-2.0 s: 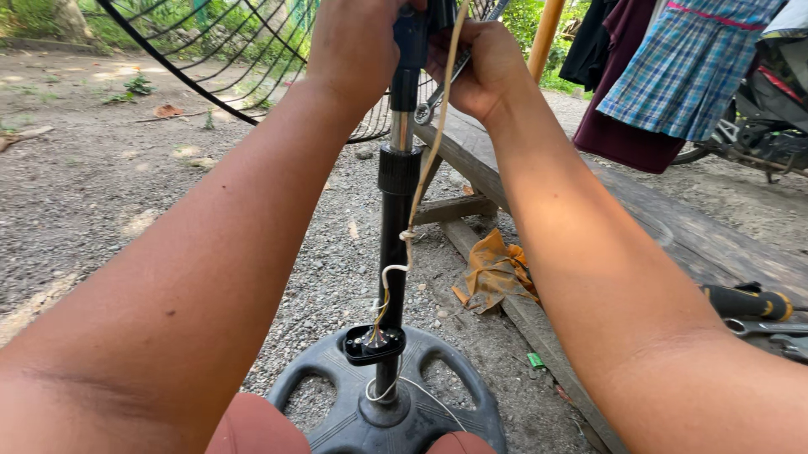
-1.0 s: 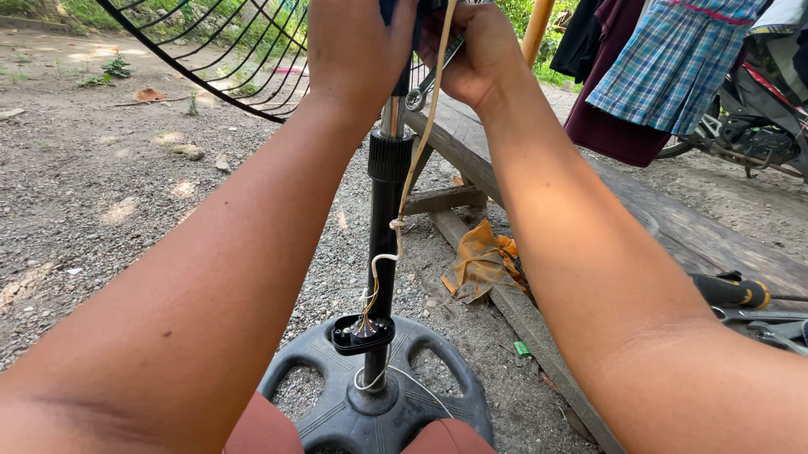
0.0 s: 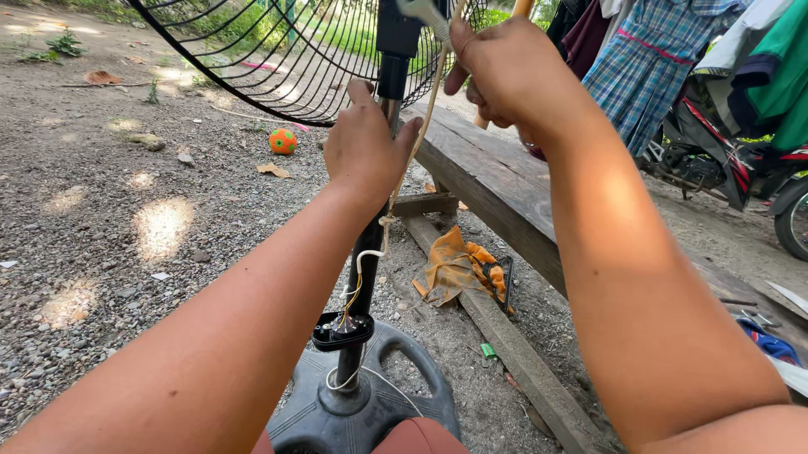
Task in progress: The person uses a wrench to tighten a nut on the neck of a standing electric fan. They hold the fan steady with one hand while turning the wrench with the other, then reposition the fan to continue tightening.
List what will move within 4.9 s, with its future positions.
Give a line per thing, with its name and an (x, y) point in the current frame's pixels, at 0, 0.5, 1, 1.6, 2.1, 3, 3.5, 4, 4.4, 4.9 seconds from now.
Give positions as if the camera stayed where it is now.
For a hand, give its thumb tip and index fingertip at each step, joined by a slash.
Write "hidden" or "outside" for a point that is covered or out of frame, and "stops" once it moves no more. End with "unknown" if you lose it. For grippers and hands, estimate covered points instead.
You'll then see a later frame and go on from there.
silver combination wrench: (454, 44) (450, 35) (407, 68) (455, 77) (467, 55) (429, 57) (442, 56) (424, 61) (411, 64) (439, 74)
left hand: (415, 123)/(369, 102) (443, 137)/(375, 111) (392, 158)/(383, 130) (390, 155)/(376, 146) (390, 154)/(392, 155) (390, 158)/(392, 161) stops
right hand: (450, 37)/(453, 83) (459, 35)/(476, 48) (397, 69)/(386, 80) (448, 75)/(434, 92) (476, 53)/(470, 61) (441, 71)/(440, 64) (449, 68)/(450, 74) unknown

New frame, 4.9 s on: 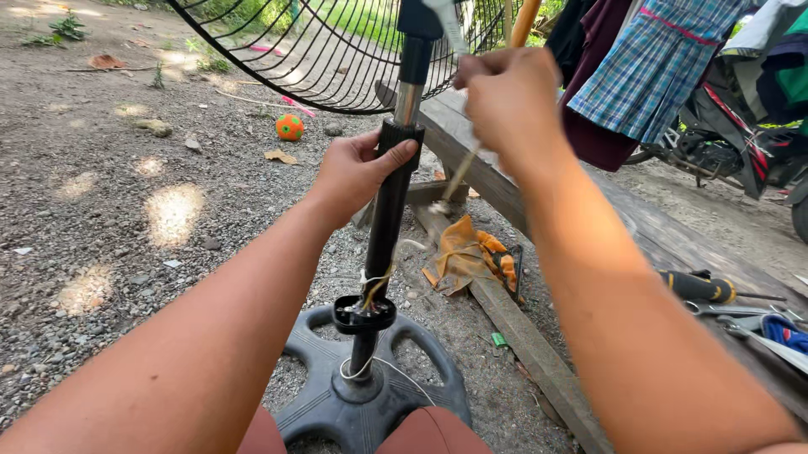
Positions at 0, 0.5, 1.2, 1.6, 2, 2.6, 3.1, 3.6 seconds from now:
silver combination wrench: (461, 53) outside (423, 53) (484, 9) (442, 36) (421, 46) (542, 82) (483, 41)
right hand: (462, 59)/(458, 83) (511, 20)/(506, 13) (422, 52)/(405, 81) (503, 20)/(501, 16) (446, 55)/(441, 67) (434, 50)/(415, 76) (543, 95)/(534, 106) (485, 47)/(485, 55)

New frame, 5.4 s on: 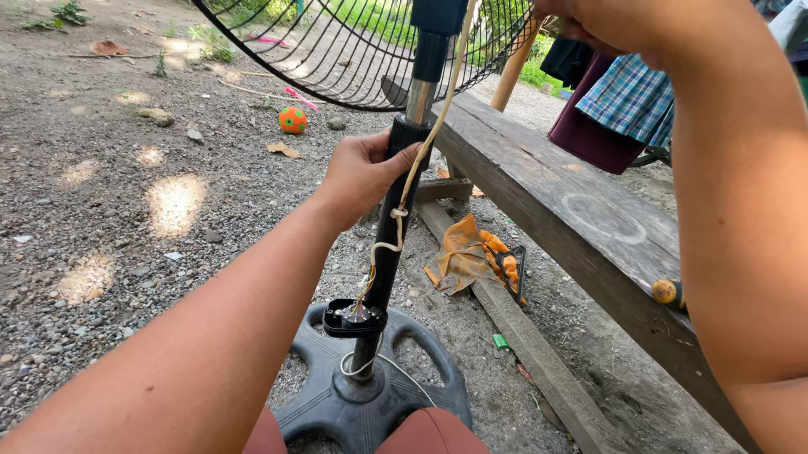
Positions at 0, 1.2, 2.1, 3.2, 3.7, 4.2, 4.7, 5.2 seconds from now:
silver combination wrench: hidden hidden (439, 58) (455, 53) (518, 26) (511, 6) (427, 51) (505, 6)

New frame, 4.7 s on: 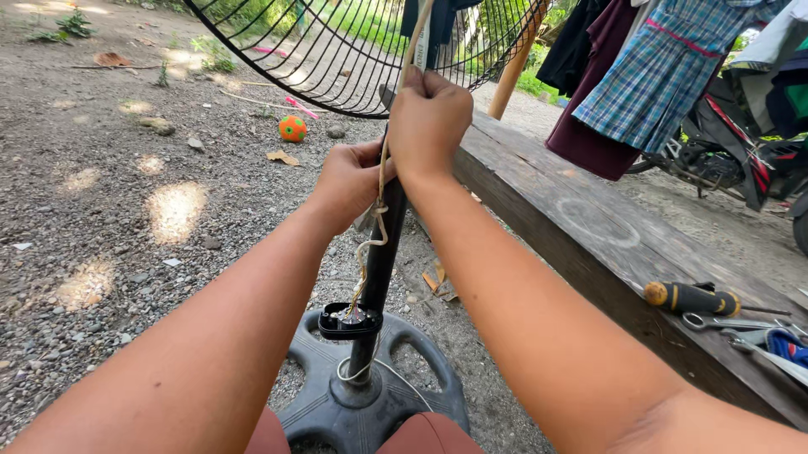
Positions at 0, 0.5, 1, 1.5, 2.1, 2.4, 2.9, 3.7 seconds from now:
silver combination wrench: (420, 58) (495, 15) (440, 57) (492, 31) (426, 61) (501, 26) (492, 5) (467, 98)
right hand: (416, 78)/(407, 87) (507, 28)/(513, 54) (431, 75)/(431, 79) (504, 39)/(505, 56) (423, 73)/(420, 85) (508, 59)/(505, 57) (538, 27)/(532, 21) (472, 113)/(460, 116)

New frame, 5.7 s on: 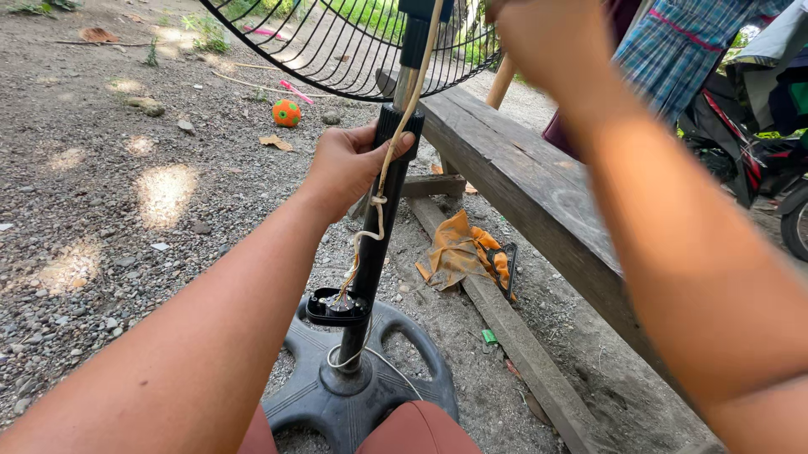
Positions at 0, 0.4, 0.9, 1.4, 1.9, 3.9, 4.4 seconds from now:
silver combination wrench: hidden (445, 33) (503, 52) outside (437, 44) hidden (443, 33)

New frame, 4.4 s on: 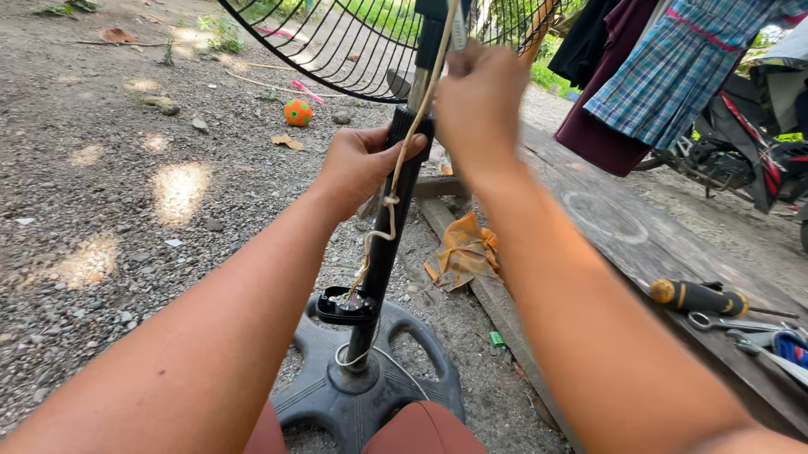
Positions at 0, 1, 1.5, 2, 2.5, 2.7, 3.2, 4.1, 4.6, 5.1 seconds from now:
silver combination wrench: (458, 38) (508, 1) (444, 42) (516, 2) (493, 16) (443, 38) (441, 37) (437, 36) hidden hidden
right hand: (450, 60)/(448, 58) (516, 10)/(519, 8) (433, 64)/(427, 62) (537, 17)/(537, 19) (500, 31)/(501, 25) (443, 60)/(443, 51) outside/(526, 17) (428, 48)/(438, 54) unknown

